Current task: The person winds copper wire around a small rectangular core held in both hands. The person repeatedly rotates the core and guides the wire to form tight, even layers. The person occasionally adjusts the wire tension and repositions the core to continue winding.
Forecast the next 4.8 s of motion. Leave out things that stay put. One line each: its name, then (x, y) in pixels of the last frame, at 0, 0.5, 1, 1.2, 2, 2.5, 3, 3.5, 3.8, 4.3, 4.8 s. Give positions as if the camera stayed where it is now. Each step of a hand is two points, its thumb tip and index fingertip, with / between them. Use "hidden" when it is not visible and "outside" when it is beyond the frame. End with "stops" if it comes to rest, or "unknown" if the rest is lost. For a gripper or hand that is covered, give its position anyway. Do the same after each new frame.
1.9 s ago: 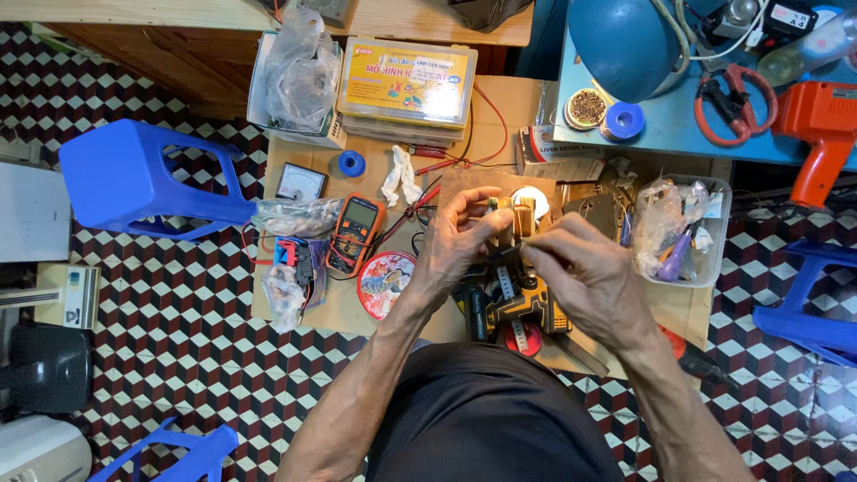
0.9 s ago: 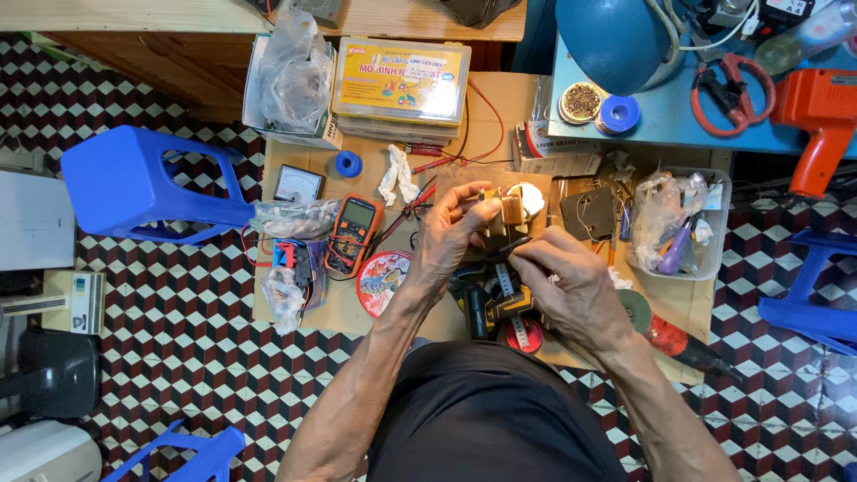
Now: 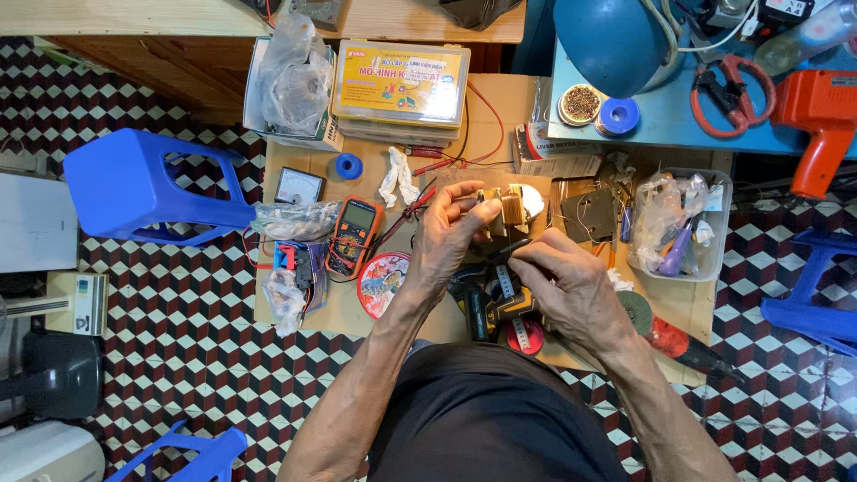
small rectangular bobbin core with copper winding: (505, 210) (519, 240) (503, 211) (510, 222) (506, 214) (510, 220) (508, 218) (511, 222) (518, 230) (507, 215) (499, 192)
thin copper wire strand: (510, 252) (513, 189) (505, 253) (533, 227) (509, 245) (507, 201) (530, 220) (511, 191) (521, 187) (512, 212) (529, 240)
left hand: (491, 206)/(479, 187) (500, 238)/(497, 211) (487, 207)/(481, 188) (491, 219)/(489, 196) (489, 208)/(485, 188) (491, 214)/(484, 196) (487, 207)/(494, 196) (498, 213)/(493, 201) (505, 217)/(503, 200) (494, 203)/(489, 191) (467, 181)/(493, 182)
right hand: (515, 268)/(513, 258) (524, 187)/(524, 184) (510, 268)/(506, 258) (516, 229)/(507, 220) (512, 251)/(506, 240) (515, 206)/(514, 199) (517, 222)/(506, 217) (519, 194)/(520, 190) (530, 183)/(529, 176) (522, 223)/(521, 209) (538, 256)/(538, 246)

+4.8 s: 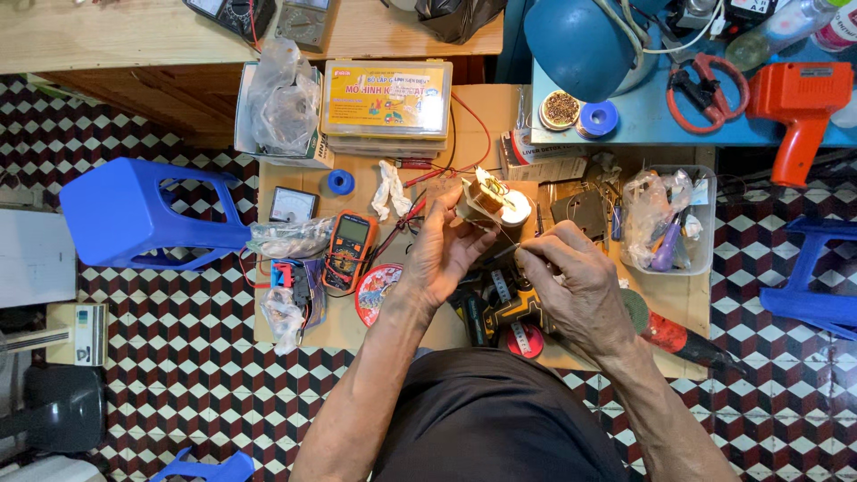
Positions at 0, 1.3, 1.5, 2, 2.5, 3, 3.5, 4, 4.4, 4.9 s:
small rectangular bobbin core with copper winding: (483, 199) (508, 242) (513, 243) (511, 241) (505, 239) (509, 242) (502, 234) (494, 212) (501, 217) (503, 244)
thin copper wire strand: (513, 244) (507, 199) (514, 200) (527, 194) (508, 210) (518, 205) (512, 220) (513, 262) (527, 231) (502, 199)
left hand: (452, 190)/(477, 190) (491, 238)/(494, 211) (495, 239)/(497, 210) (497, 257)/(491, 210) (501, 269)/(487, 216) (503, 275)/(488, 221) (499, 261)/(482, 211) (486, 226)/(465, 183) (489, 239)/(471, 193) (492, 270)/(477, 216)
right hand: (522, 259)/(522, 249) (513, 196)/(518, 194) (520, 196)/(525, 194) (532, 185)/(541, 185) (516, 209)/(521, 208) (523, 205)/(531, 202) (519, 226)/(524, 223) (524, 278)/(525, 272) (522, 241)/(510, 238) (510, 197)/(513, 193)

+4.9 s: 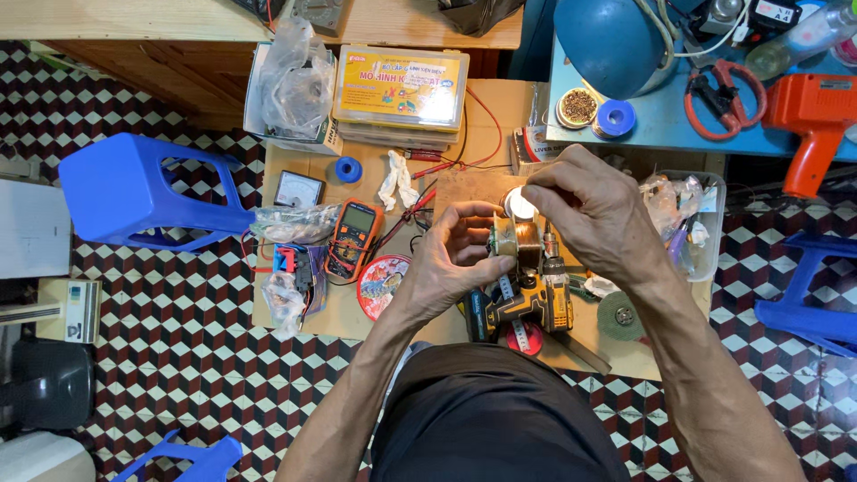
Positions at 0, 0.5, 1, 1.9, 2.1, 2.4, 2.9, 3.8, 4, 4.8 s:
small rectangular bobbin core with copper winding: (518, 241) (513, 234) (521, 226) (512, 228) (515, 229) (508, 218) (513, 230) (520, 224) (519, 223) (529, 258)
thin copper wire strand: (522, 195) (525, 216) (538, 249) (533, 254) (535, 256) (537, 255) (536, 261) (537, 251) (538, 250) (527, 203)
left hand: (507, 266)/(493, 212) (507, 260)/(492, 206) (512, 260)/(491, 211) (520, 259)/(481, 210) (520, 259)/(486, 211) (507, 244)/(475, 204) (499, 241)/(479, 213) (507, 235)/(486, 203) (507, 235)/(488, 203) (518, 279)/(505, 230)
right hand: (531, 193)/(534, 189) (534, 222)/(536, 218) (547, 258)/(549, 250) (542, 261)/(545, 256) (544, 262)/(547, 257) (543, 264)/(545, 260) (542, 267)/(544, 263) (542, 258)/(543, 254) (542, 261)/(542, 257) (534, 199)/(538, 197)

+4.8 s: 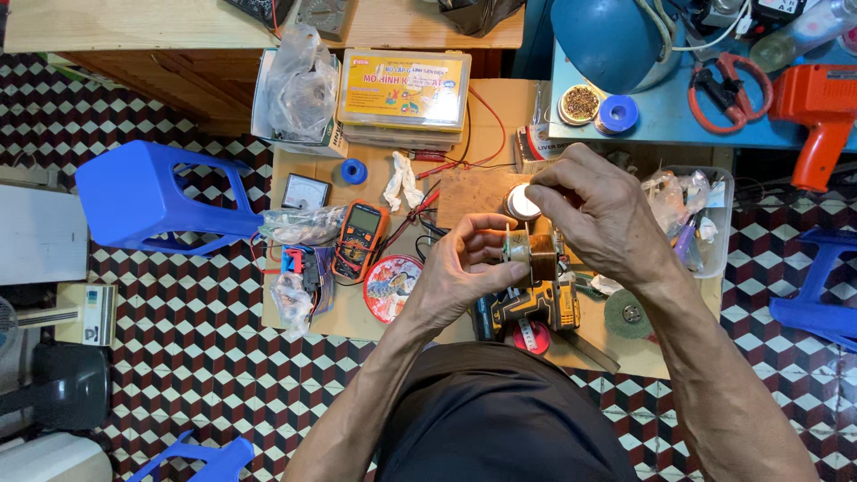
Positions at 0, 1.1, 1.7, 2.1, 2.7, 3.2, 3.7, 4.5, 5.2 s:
small rectangular bobbin core with copper winding: (532, 252) (524, 225) (528, 230) (513, 232) (522, 251) (519, 237) (514, 218) (519, 226) (519, 226)
thin copper wire strand: (528, 197) (534, 259) (537, 259) (532, 219) (519, 199) (523, 217) (530, 259) stops
left hand: (520, 271)/(508, 224) (507, 232)/(495, 204) (511, 238)/(498, 207) (500, 249)/(492, 206) (510, 284)/(498, 221) (515, 271)/(499, 213) (502, 236)/(482, 194) (510, 244)/(488, 199) (497, 228)/(489, 205)
right hand: (534, 192)/(539, 190) (541, 269)/(543, 261) (540, 270)/(539, 262) (530, 226)/(525, 221) (529, 197)/(528, 189) (533, 224)/(537, 214) (537, 272)/(540, 262) (535, 270)/(537, 261) (536, 260)/(537, 255)

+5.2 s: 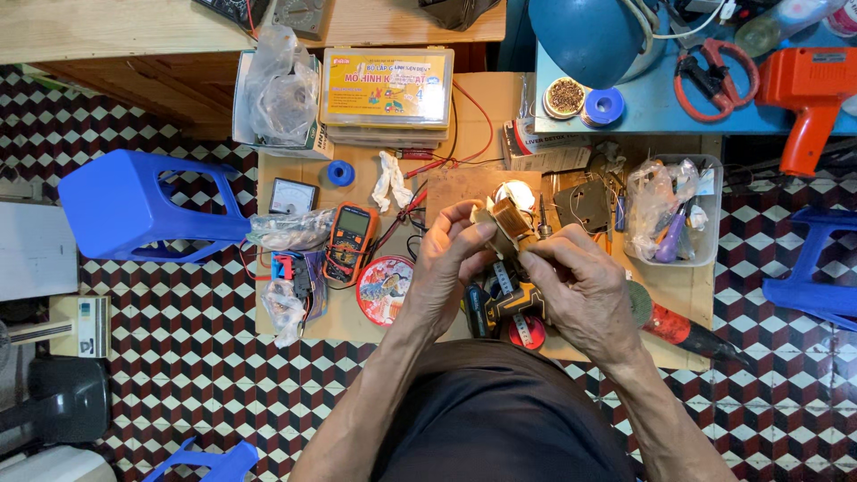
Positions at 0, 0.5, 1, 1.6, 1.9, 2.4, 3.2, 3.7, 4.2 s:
small rectangular bobbin core with copper winding: (506, 225) (508, 226) (495, 234) (490, 253) (502, 258) (502, 262) (505, 272) (500, 267) (510, 262)
thin copper wire strand: (520, 252) (524, 248) (520, 231) (507, 233) (517, 233) (512, 235) (521, 233) (524, 221) (528, 208)
left hand: (483, 228)/(476, 205) (472, 229)/(486, 207) (457, 231)/(503, 225) (454, 233)/(498, 234) (471, 247)/(505, 244) (497, 270)/(507, 247) (498, 278)/(499, 231) (501, 280)/(493, 226) (493, 286)/(500, 224)
right hand: (524, 260)/(525, 254) (529, 253)/(527, 253) (536, 234)/(529, 228) (514, 230)/(509, 235) (523, 227)/(523, 236) (518, 229)/(518, 236) (528, 223)/(529, 228) (531, 216)/(528, 223) (532, 206)/(536, 204)

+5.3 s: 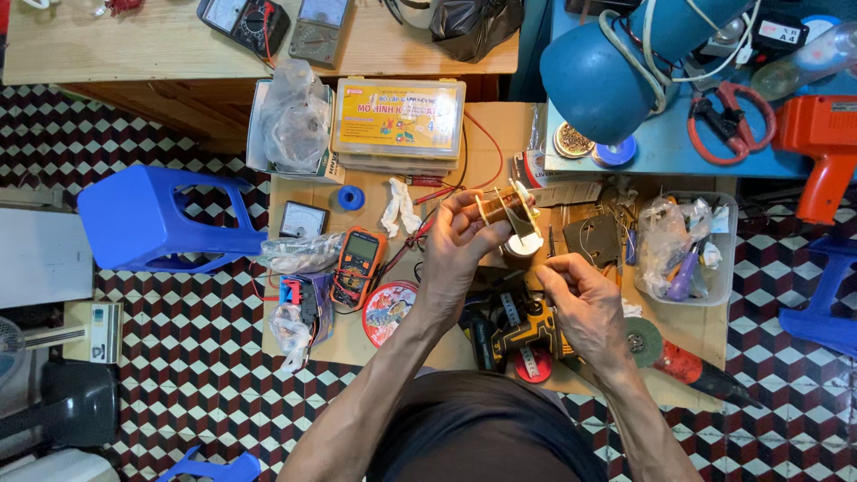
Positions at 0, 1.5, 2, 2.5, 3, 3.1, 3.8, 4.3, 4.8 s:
small rectangular bobbin core with copper winding: (508, 210) (503, 239) (471, 228) (492, 240) (511, 262) (514, 261) (504, 245) (490, 216) (514, 227)
thin copper wire strand: (534, 262) (521, 218) (482, 197) (497, 188) (508, 189) (510, 191) (533, 241) (518, 256) (519, 258)
left hand: (503, 228)/(478, 193) (506, 249)/(479, 213) (468, 238)/(445, 202) (490, 252)/(469, 212) (505, 276)/(488, 224) (508, 281)/(493, 224) (491, 265)/(480, 214) (474, 223)/(482, 214) (498, 233)/(485, 218)
right hand: (544, 273)/(538, 274) (527, 219)/(532, 212) (492, 200)/(498, 187) (506, 187)/(512, 180) (513, 185)/(519, 180) (513, 187)/(518, 183) (528, 241)/(516, 241) (527, 263)/(529, 263) (525, 265)/(527, 261)

